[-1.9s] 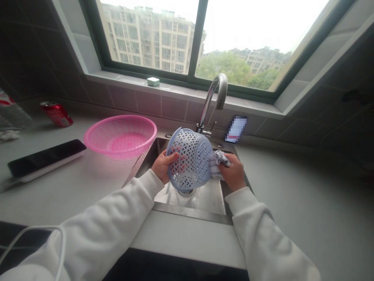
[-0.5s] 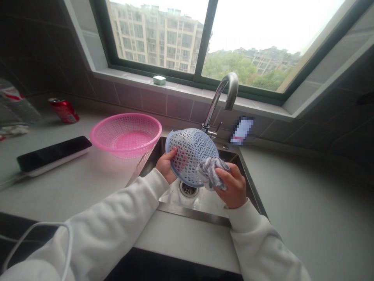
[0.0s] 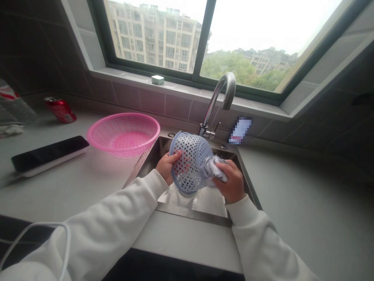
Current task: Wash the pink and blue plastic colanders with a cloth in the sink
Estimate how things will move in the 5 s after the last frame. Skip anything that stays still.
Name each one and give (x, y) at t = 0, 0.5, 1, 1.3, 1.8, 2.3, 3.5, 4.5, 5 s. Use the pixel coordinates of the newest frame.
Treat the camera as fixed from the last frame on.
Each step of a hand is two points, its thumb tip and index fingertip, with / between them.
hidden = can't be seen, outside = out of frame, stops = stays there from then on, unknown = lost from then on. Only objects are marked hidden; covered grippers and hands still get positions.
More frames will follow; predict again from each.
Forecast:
blue plastic colander: (190, 162) (194, 160) (197, 171) (196, 160) (190, 160) (191, 166) (196, 165) (196, 181) (195, 168)
white and grey striped cloth: (215, 169) (192, 180) (221, 162) (191, 182) (196, 183) (224, 166) (195, 183) (224, 168) (232, 168)
left hand: (181, 151)/(181, 152) (183, 151)/(197, 166) (196, 165)/(197, 186) (186, 156)/(199, 172) (186, 151)/(188, 158) (187, 157)/(186, 159) (198, 176)/(191, 176) (195, 188)/(188, 187) (181, 163)/(176, 165)
right hand: (215, 172)/(214, 166) (194, 182)/(191, 181) (219, 167)/(218, 160) (191, 185)/(189, 182) (195, 187)/(192, 184) (226, 166)/(226, 159) (197, 186)/(194, 181) (224, 166)/(223, 161) (232, 162)/(231, 159)

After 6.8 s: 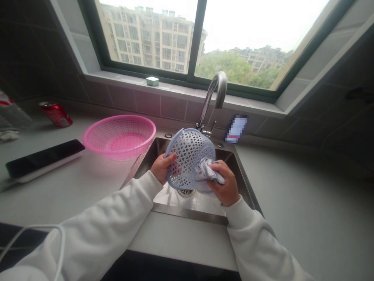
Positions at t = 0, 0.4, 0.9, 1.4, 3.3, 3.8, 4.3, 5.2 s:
blue plastic colander: (189, 159) (191, 162) (190, 169) (188, 165) hidden (191, 160) (194, 161) (198, 162)
white and grey striped cloth: (207, 174) (219, 166) (221, 165) (201, 173) (221, 166) (208, 185) (232, 168) (252, 161)
left hand: (179, 154)/(178, 156) (183, 157)/(182, 160) (180, 154)/(187, 168) (180, 159)/(189, 177) unknown
right hand: (208, 177)/(207, 170) (221, 168)/(221, 161) (221, 168)/(221, 162) (202, 177)/(199, 171) (223, 167)/(223, 161) (211, 179)/(211, 173) (229, 159)/(231, 158) (253, 159)/(263, 159)

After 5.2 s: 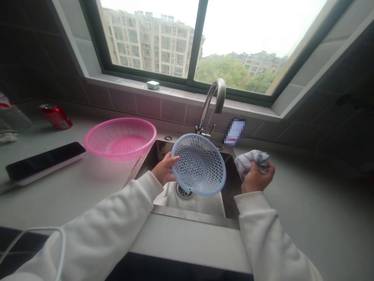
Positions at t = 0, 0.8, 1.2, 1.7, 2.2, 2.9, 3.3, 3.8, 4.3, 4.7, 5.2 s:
blue plastic colander: (198, 165) (201, 165) (202, 172) (206, 173) (207, 173) (199, 169) (199, 169) (202, 171) stops
white and grey striped cloth: (250, 163) (190, 182) (208, 168) (195, 174) (196, 170) (216, 166) (212, 166) (217, 166) stops
left hand: (180, 157)/(181, 152) (179, 157)/(182, 145) (186, 163)/(187, 149) (191, 168)/(192, 152) (195, 172)/(191, 153) (182, 163)/(185, 149) (183, 164)/(183, 148) (185, 175)/(187, 149) stops
right hand: (251, 161)/(260, 161) (195, 181)/(193, 174) (210, 165)/(212, 162) (198, 175)/(197, 168) (197, 171)/(197, 165) (217, 164)/(219, 159) (214, 164)/(216, 159) (218, 162)/(221, 158) stops

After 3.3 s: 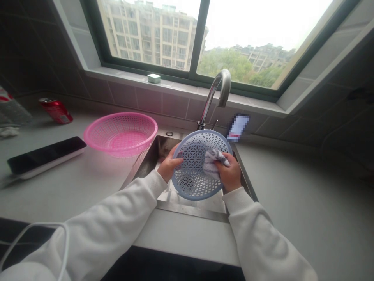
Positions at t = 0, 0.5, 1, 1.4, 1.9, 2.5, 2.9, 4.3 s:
blue plastic colander: (201, 165) (204, 167) (204, 167) (205, 168) (204, 168) (200, 165) (208, 172) (210, 171)
white and grey striped cloth: (214, 162) (219, 162) (218, 161) (219, 161) (219, 160) (211, 162) (211, 160) (206, 167)
left hand: (185, 160)/(185, 144) (187, 171)/(189, 145) (188, 170)/(187, 144) (187, 173)/(189, 145) (187, 172)/(189, 145) (188, 165)/(184, 145) (196, 179)/(197, 151) (203, 181)/(202, 153)
right hand: (216, 160)/(218, 155) (221, 158)/(223, 154) (219, 159)/(222, 154) (221, 158)/(223, 154) (220, 158)/(223, 154) (213, 163)/(214, 157) (212, 158)/(213, 153) (202, 168)/(204, 159)

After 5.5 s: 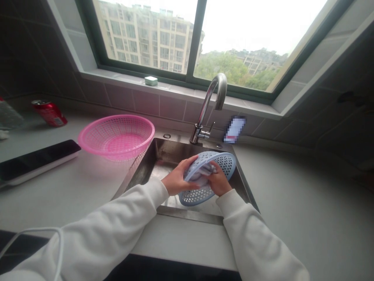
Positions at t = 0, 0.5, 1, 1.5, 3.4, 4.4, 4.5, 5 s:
blue plastic colander: (207, 177) (208, 179) (203, 171) (204, 170) (195, 159) (210, 162) (211, 164) (221, 172)
white and grey striped cloth: (202, 173) (204, 168) (200, 172) (194, 174) hidden (203, 174) (206, 179) hidden
left hand: (199, 188)/(197, 155) (199, 183)/(197, 155) (194, 173)/(189, 148) (194, 175)/(189, 149) (169, 151)/(175, 143) (195, 188)/(197, 160) (196, 194)/(201, 164) (198, 204)/(209, 179)
right hand: (201, 172)/(202, 163) (203, 167)/(204, 160) (205, 174)/(200, 171) (198, 176)/(192, 171) unknown

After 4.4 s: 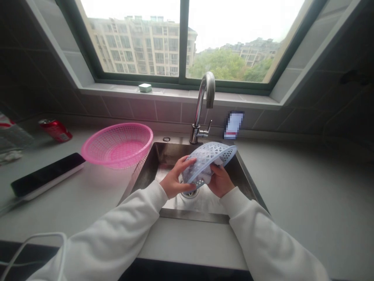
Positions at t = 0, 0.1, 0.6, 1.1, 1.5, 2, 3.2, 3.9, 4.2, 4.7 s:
blue plastic colander: (208, 161) (209, 163) (219, 171) (214, 173) (219, 172) (216, 172) stops
white and grey striped cloth: (202, 173) (206, 178) hidden hidden hidden hidden hidden (215, 189) stops
left hand: (195, 188)/(195, 160) (196, 194)/(199, 164) (199, 204)/(208, 178) (199, 217)/(196, 160) (202, 205)/(197, 158) (203, 202)/(197, 159) (203, 207)/(198, 159) (203, 198)/(199, 159) (204, 197)/(199, 159) (201, 198)/(201, 158)

